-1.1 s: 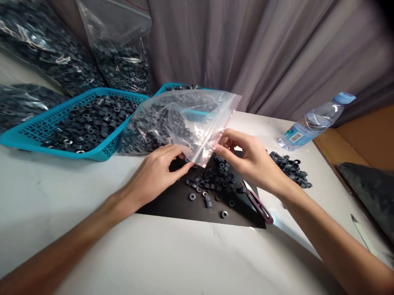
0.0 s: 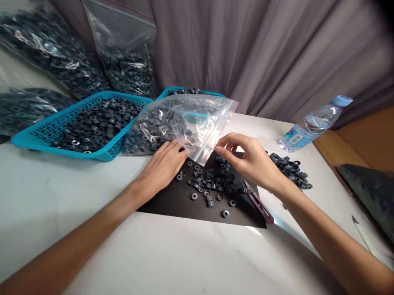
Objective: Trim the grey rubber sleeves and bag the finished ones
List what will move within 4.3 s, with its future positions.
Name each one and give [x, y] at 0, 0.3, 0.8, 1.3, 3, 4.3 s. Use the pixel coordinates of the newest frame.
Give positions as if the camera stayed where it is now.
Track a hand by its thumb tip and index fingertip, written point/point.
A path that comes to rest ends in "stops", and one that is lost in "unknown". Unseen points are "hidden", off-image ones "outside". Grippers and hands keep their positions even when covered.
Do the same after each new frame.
left hand: [184, 156]/[194, 151] [185, 153]/[193, 152] [185, 152]/[192, 150] [197, 155]/[199, 154] [197, 159]/[199, 156] [217, 186]/[218, 178]
right hand: [216, 149]/[215, 152] [216, 150]/[215, 153] [216, 148]/[214, 150] [198, 148]/[197, 151] unknown

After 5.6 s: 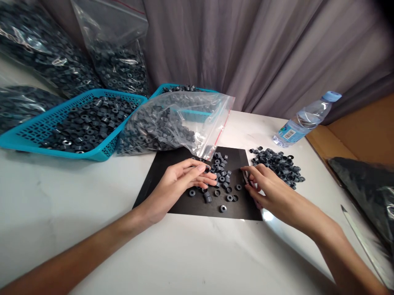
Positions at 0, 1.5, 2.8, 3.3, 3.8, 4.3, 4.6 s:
pink thread snips: [254, 194] [266, 199] [251, 193] [247, 195] [255, 181] [242, 182] [240, 182]
left hand: [208, 165]/[210, 169] [212, 173]/[211, 168] [210, 174]/[218, 170] [211, 174]/[219, 171] [213, 174]/[216, 170] [212, 174]/[213, 169] [215, 182]/[211, 171]
right hand: [249, 184]/[240, 173] [238, 187]/[244, 174] [230, 192]/[222, 177] [228, 194]/[219, 176] [238, 176]/[234, 163] [236, 177]/[229, 167] [238, 179]/[230, 168]

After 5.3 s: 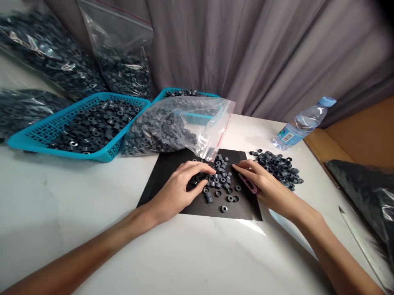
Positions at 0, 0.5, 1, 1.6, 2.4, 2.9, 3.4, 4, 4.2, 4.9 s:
pink thread snips: [247, 181] [244, 182] [236, 190] stops
handful of grey rubber sleeves: [219, 179] [215, 178] [214, 180] [218, 179] [223, 166] [220, 167] [219, 167] [220, 171] [220, 173] [226, 176]
left hand: [206, 180]/[214, 174] [213, 216]/[204, 157] [219, 217]/[208, 154] [228, 211]/[226, 153] [231, 196]/[222, 144] [223, 175]/[226, 152] [220, 175]/[225, 153] [230, 175]/[229, 159] [235, 185]/[230, 160] [235, 193]/[234, 163]
right hand: [252, 183]/[229, 166] [251, 181]/[230, 166] [236, 196]/[226, 174] [223, 187]/[217, 175] [229, 158]/[228, 141] [227, 160]/[217, 152] [229, 164]/[223, 156] [228, 180]/[221, 165] [229, 176]/[222, 165] [237, 179]/[227, 165]

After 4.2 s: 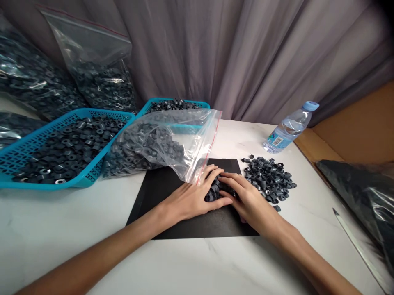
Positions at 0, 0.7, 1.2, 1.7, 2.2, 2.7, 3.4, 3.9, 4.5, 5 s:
clear zip bag of grey sleeves: [162, 144] [162, 144] [162, 144] [162, 144] [162, 144] [162, 144] [162, 144] [162, 144] [162, 144] [155, 140]
handful of grey rubber sleeves: [214, 189] [220, 193] [215, 190] [214, 189] [215, 189] [210, 186] [208, 188] [205, 179] [199, 182] [206, 143]
left hand: [230, 201]/[224, 172] [231, 209]/[228, 176] [224, 195]/[227, 176] [228, 195]/[226, 186] [226, 195]/[225, 186] [218, 189]/[220, 189] [216, 192]/[217, 188] [213, 178]/[211, 176] [204, 179]/[202, 178] [216, 147]/[216, 139]
right hand: [223, 191]/[216, 179] [232, 193]/[220, 180] [223, 188]/[217, 185] [234, 185]/[230, 183] [233, 188]/[227, 182] [231, 189]/[226, 179] [231, 183]/[224, 178] [228, 184]/[221, 182] stops

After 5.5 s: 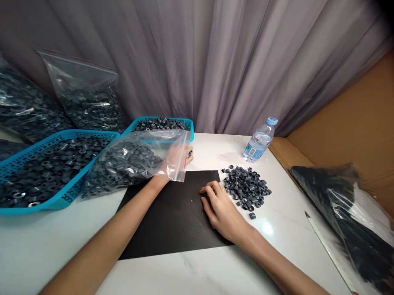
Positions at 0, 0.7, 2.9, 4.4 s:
clear zip bag of grey sleeves: [138, 161] [136, 162] [133, 155] [145, 166]
grey rubber sleeve: hidden hidden [146, 197] [182, 215]
grey rubber sleeve: hidden hidden [137, 207] [178, 226]
right hand: [206, 198]/[199, 196] [205, 199]/[200, 196] [206, 199]/[200, 197] [189, 223]/[188, 215]

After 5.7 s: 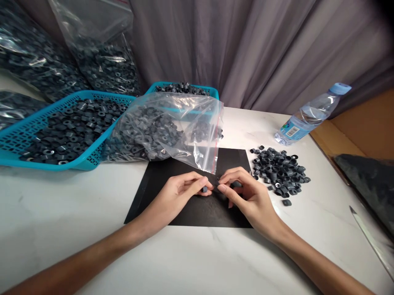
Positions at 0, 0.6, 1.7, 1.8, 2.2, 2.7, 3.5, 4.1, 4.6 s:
clear zip bag of grey sleeves: [166, 129] [166, 129] [166, 129] [166, 129] [166, 129] [166, 129] [166, 129] [147, 124] [153, 124]
grey rubber sleeve: [220, 188] [215, 185] [216, 185] [216, 184] [217, 185] [216, 185] [216, 185] [221, 131] hidden
grey rubber sleeve: [204, 189] [204, 185] [207, 182] [207, 184] [207, 186] [207, 185] [205, 181] hidden hidden
left hand: [210, 182]/[212, 188] [210, 190]/[211, 181] [210, 185]/[212, 178] [212, 189]/[212, 178] [212, 191]/[208, 182] [212, 189]/[210, 181] [204, 175]/[211, 178] [202, 118]/[201, 121] [204, 128]/[204, 121]
right hand: [222, 188]/[220, 187] [219, 190]/[216, 183] [221, 188]/[217, 183] [220, 189]/[217, 183] [219, 190]/[217, 182] [219, 191]/[217, 181] [222, 186]/[213, 180] [220, 132]/[221, 132] [206, 119]/[207, 115]

